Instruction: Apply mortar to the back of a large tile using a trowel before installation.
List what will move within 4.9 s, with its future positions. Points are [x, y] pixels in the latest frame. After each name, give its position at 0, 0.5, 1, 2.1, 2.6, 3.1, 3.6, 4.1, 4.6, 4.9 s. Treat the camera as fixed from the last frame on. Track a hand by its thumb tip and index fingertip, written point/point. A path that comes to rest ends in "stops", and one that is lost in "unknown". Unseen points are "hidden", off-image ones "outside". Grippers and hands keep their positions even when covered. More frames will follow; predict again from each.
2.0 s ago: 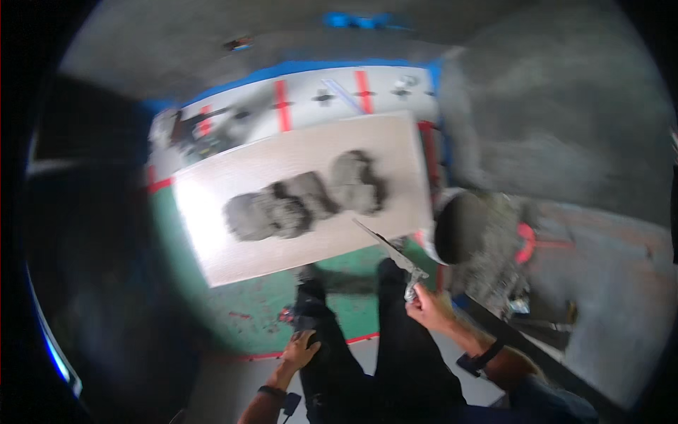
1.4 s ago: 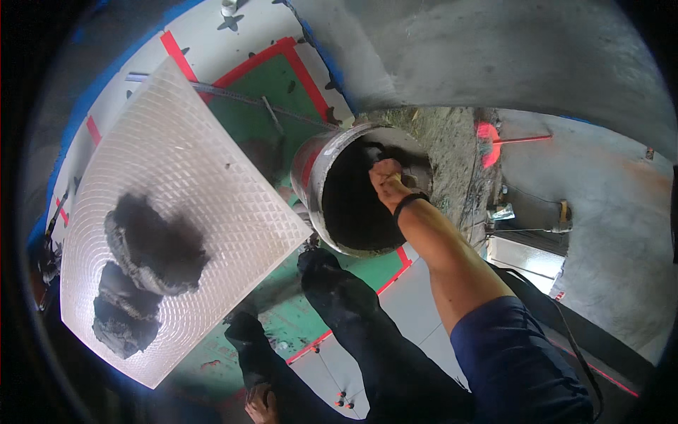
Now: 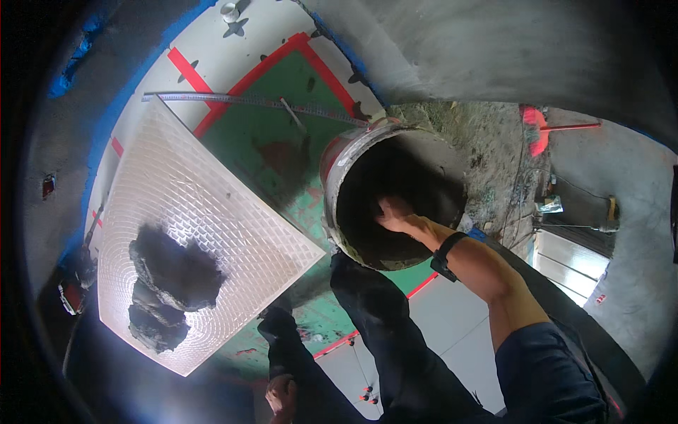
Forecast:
steel trowel with red handle: hidden [399, 226] [208, 322] hidden hidden [389, 211] [416, 152] [405, 177] [393, 204] [386, 218]
left hand: [292, 383]/[289, 379] [290, 385]/[289, 380] [291, 385]/[289, 378] [303, 377]/[301, 372] [299, 377]/[298, 373] [290, 381]/[288, 376] [295, 375]/[293, 371] [280, 383]/[279, 380] [291, 371]/[289, 367] [291, 377]/[289, 372]
right hand: [375, 213]/[380, 206] [427, 279]/[432, 260] [242, 371]/[247, 365] [382, 224]/[382, 213] [389, 226]/[389, 220] [397, 234]/[396, 223] [426, 170]/[426, 170] [400, 213]/[399, 211] [394, 214]/[393, 207] [390, 230]/[391, 219]

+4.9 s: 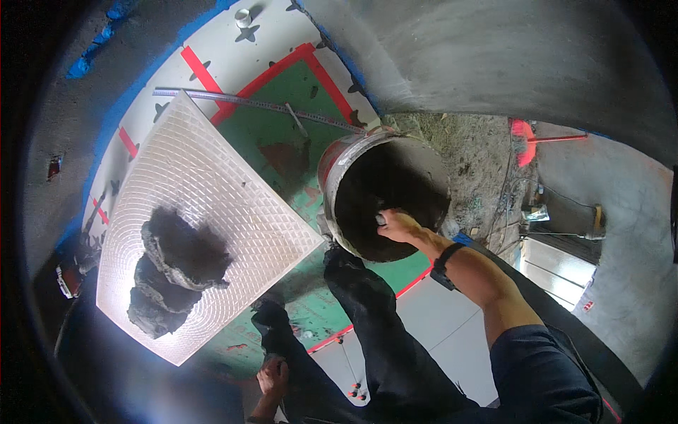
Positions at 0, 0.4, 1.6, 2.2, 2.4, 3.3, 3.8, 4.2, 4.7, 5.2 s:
steel trowel with red handle: [379, 217] [400, 223] [400, 179] [389, 184] [384, 186] [387, 207] [291, 337] [241, 341] [178, 330] [177, 308]
left hand: [285, 365]/[283, 360] [268, 368]/[265, 362] [271, 366]/[268, 357] [271, 361]/[268, 354] [279, 347]/[278, 341] [286, 352]/[284, 343] [244, 370]/[243, 362] [223, 378]/[225, 376] [172, 342]/[175, 336] [168, 343]/[176, 333]
right hand: [383, 228]/[384, 218] [422, 271]/[431, 248] [405, 196]/[407, 198] [371, 217]/[371, 218] [377, 185]/[381, 189] [407, 229]/[411, 220] [320, 393]/[332, 383] [274, 377]/[287, 369] [192, 340]/[205, 349] [200, 334]/[216, 323]

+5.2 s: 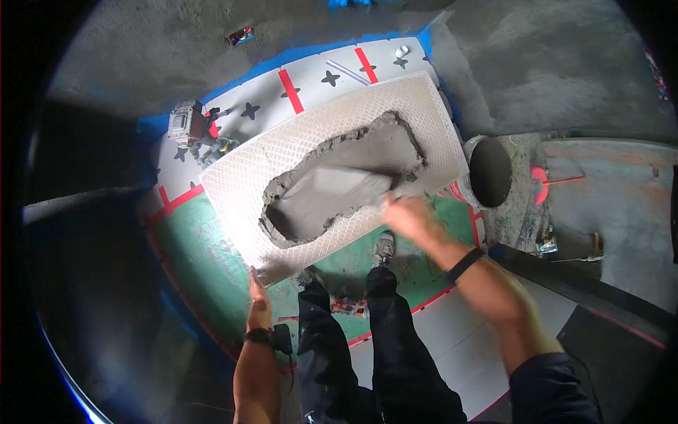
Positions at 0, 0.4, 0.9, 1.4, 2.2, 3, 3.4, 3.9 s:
steel trowel with red handle: [366, 185] [356, 223] [427, 188] [324, 253] [332, 187] [354, 164] [380, 156] [356, 192]
right hand: [388, 207]/[398, 207] [374, 237]/[373, 249] [425, 212]/[429, 216] [341, 268]/[347, 266] [348, 200]/[349, 214] [362, 190]/[373, 183] [398, 178]/[409, 167] [372, 206]/[380, 204]

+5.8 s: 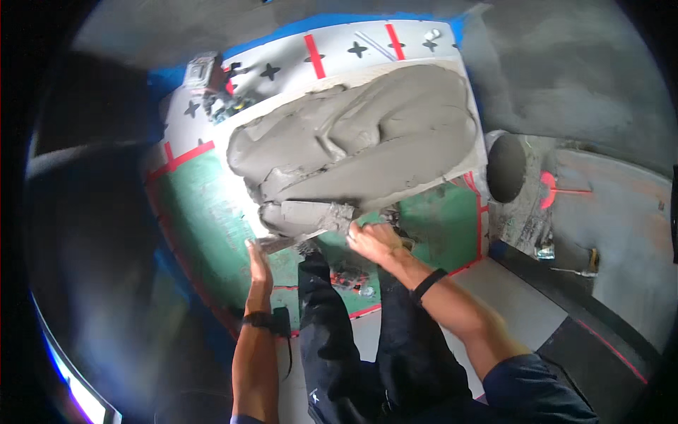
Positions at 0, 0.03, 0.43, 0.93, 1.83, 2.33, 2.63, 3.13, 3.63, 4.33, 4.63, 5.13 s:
steel trowel with red handle: [331, 217] [339, 213] [439, 180] [477, 143] [490, 161] [464, 190] [478, 196] [459, 206] [494, 195] [500, 223] [484, 220] [459, 174]
left hand: [245, 244]/[256, 239] [247, 245]/[258, 240] [266, 268]/[267, 267] [339, 259]/[337, 263] [354, 263]/[348, 268] [360, 263]/[354, 269] [381, 251]/[371, 260] [380, 261]/[372, 269] [410, 247]/[397, 254] [402, 244]/[393, 253] [391, 262]/[383, 267] [357, 317]/[347, 308]
right hand: [350, 239]/[359, 230] [360, 234]/[369, 225] [455, 202]/[462, 198] [497, 158]/[499, 150] [507, 173]/[506, 177] [473, 212]/[471, 214] [485, 217]/[481, 219] [465, 224]/[465, 224] [485, 216]/[488, 215] [492, 250]/[494, 245] [482, 236]/[479, 247] [472, 190]/[472, 203]

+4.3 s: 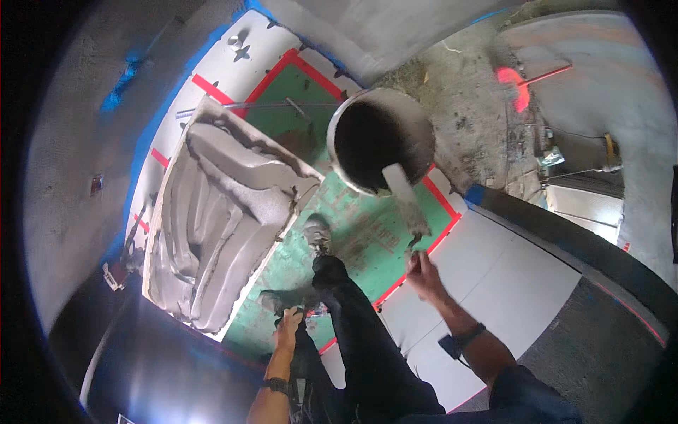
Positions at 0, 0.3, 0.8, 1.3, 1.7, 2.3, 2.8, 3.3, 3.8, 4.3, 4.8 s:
steel trowel with red handle: [412, 215] [392, 218] [301, 212] [279, 241] [291, 277] [298, 278] [294, 277] [271, 292] [266, 289] [238, 306] [249, 302]
left hand: [285, 311]/[296, 309] [293, 321]/[300, 319] [307, 360]/[302, 351] [305, 362]/[302, 357] [311, 369]/[307, 363] [311, 371]/[309, 363] [315, 368]/[312, 362] [315, 367]/[312, 361] [315, 367]/[312, 360] [314, 368]/[310, 361] [306, 371]/[303, 363]
right hand: [408, 261]/[413, 251] [396, 243]/[397, 256] [326, 220]/[339, 232] [301, 254]/[311, 256] [309, 280]/[318, 273] [311, 289]/[325, 288] [310, 287]/[322, 288] [286, 302]/[295, 294] [278, 297]/[291, 299] [252, 316]/[262, 309] [263, 311]/[273, 317]

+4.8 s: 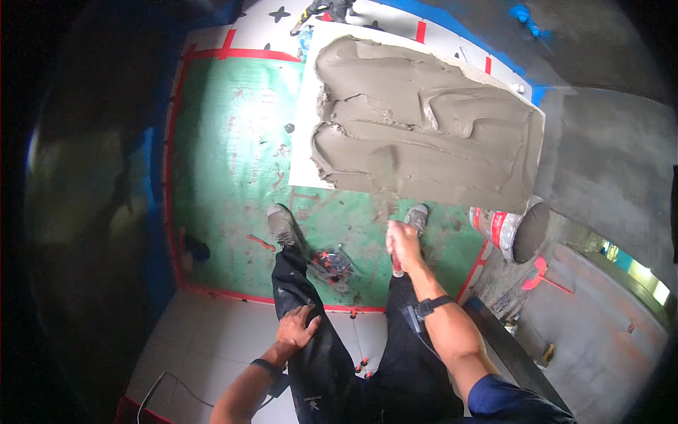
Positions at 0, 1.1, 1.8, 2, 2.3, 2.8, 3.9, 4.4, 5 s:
steel trowel with red handle: [387, 199] [281, 175] [338, 205] [345, 204] [356, 204] [288, 200] [448, 155] [379, 128] [390, 112]
left hand: [319, 319]/[311, 307] [282, 300]/[279, 287] [307, 318]/[302, 306] [283, 295]/[278, 289] [268, 298]/[268, 294] [250, 297]/[254, 293] [228, 241]/[232, 244] [272, 197]/[273, 206] [223, 222]/[226, 231]
right hand: [392, 222]/[391, 238] [299, 190]/[309, 202] [356, 233]/[361, 244] [361, 230]/[373, 229] [375, 234]/[391, 232] [304, 217]/[321, 215] [455, 182]/[462, 185] [382, 153]/[378, 170] [412, 127]/[423, 128]

